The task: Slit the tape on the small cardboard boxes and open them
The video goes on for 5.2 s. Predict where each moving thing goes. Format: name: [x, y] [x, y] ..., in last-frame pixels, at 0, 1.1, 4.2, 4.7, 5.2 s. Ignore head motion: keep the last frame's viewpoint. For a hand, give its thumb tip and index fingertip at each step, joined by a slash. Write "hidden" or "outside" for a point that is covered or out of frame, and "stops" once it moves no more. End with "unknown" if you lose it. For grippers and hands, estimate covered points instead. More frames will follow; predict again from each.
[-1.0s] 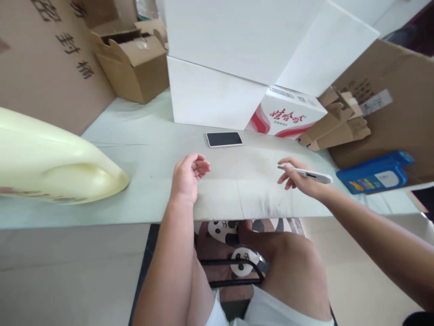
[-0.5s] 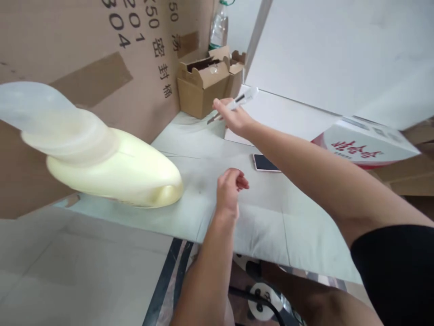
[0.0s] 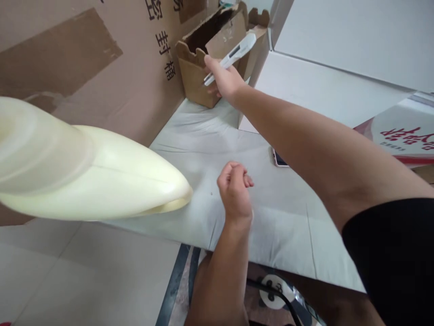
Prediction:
white utility knife: [232, 56] outside hidden outside outside
small taped cardboard box: [212, 62] [367, 216] hidden [387, 229] [370, 237]
left hand: [242, 168]/[241, 181] [346, 179]/[307, 183] unknown
right hand: [201, 53]/[205, 76] outside unknown

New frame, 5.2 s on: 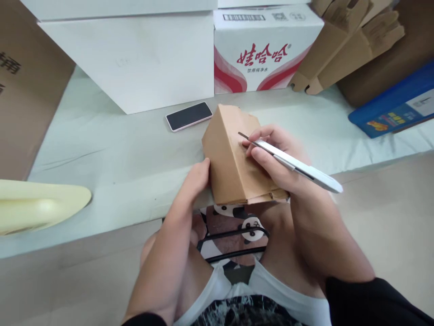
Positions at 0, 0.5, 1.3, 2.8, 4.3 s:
white utility knife: [295, 164] [293, 174] [291, 170] [288, 169] [296, 160]
small taped cardboard box: [239, 158] [229, 168] stops
left hand: [211, 157]/[215, 164] [214, 168]/[225, 153] [210, 170]/[223, 156] stops
right hand: [247, 151]/[246, 144] [239, 147]/[239, 149] [237, 153]/[235, 158] [237, 153]/[233, 159] [240, 156]/[238, 166]

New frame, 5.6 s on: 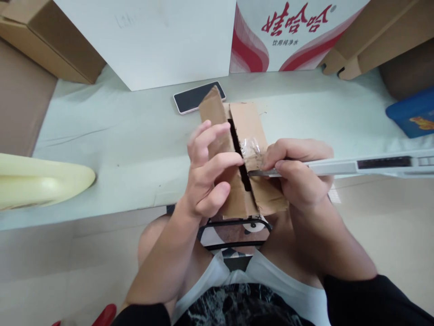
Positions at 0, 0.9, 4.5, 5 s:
white utility knife: [353, 167] [291, 180] [337, 130] [332, 138]
small taped cardboard box: [239, 158] [228, 161] [212, 137] [220, 184]
right hand: [270, 163]/[265, 179] [259, 153]/[260, 145] [339, 123]/[295, 124] [329, 141]/[293, 131]

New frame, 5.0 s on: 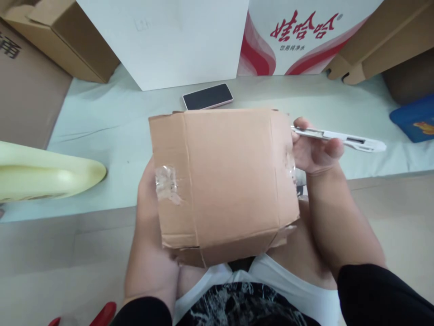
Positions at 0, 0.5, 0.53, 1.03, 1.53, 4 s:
white utility knife: [339, 139] [296, 141] [296, 141] [323, 134] [321, 146] [273, 150]
small taped cardboard box: [227, 181] [232, 170] [235, 170] [231, 149] [213, 96] outside
right hand: [337, 141]/[300, 132] [272, 133]/[289, 126] [272, 132]/[288, 126] [293, 115]/[297, 124] [281, 131]/[277, 128] [272, 138]/[270, 126]

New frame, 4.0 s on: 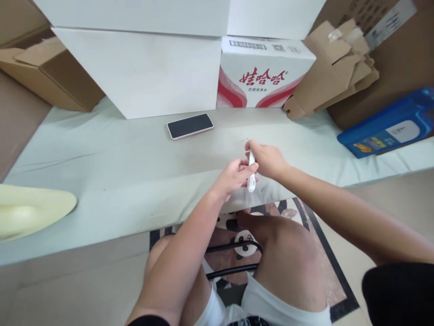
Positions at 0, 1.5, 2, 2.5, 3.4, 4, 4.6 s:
white utility knife: [252, 171] [219, 152] [221, 152] [212, 153] [91, 120] [47, 82] [68, 91]
small taped cardboard box: [322, 71] [313, 73] [315, 73] [308, 90] stops
small taped cardboard box: [58, 77] [58, 77] [58, 77] [58, 77] [58, 77] [53, 67] [68, 72]
stack of flattened cardboard boxes: [353, 80] [341, 53] [328, 60] [327, 80] stops
left hand: [253, 162]/[250, 166] [224, 154]/[219, 160] [224, 154]/[220, 158] [217, 153]/[213, 157] [63, 174]/[84, 174] [77, 179]/[87, 186] [83, 175]/[91, 183]
right hand: [250, 160]/[248, 150] [299, 102]/[306, 87] [305, 104]/[316, 92] [304, 126]/[309, 112] [75, 120]/[73, 116] [61, 88]/[41, 84] [83, 107]/[61, 89]

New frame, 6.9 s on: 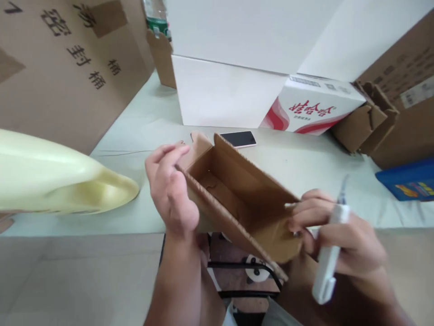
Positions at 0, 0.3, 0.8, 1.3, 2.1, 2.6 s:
white utility knife: [331, 249] [337, 217] [324, 215] [321, 216] [303, 187] [374, 194]
small taped cardboard box: [237, 204] [295, 191] [311, 185] [305, 185] [256, 186] [309, 165]
right hand: [295, 232]/[325, 243] [304, 213]/[317, 207] [296, 212]/[313, 206] [299, 224]/[311, 211] [294, 181]/[285, 188] [353, 183]/[343, 176]

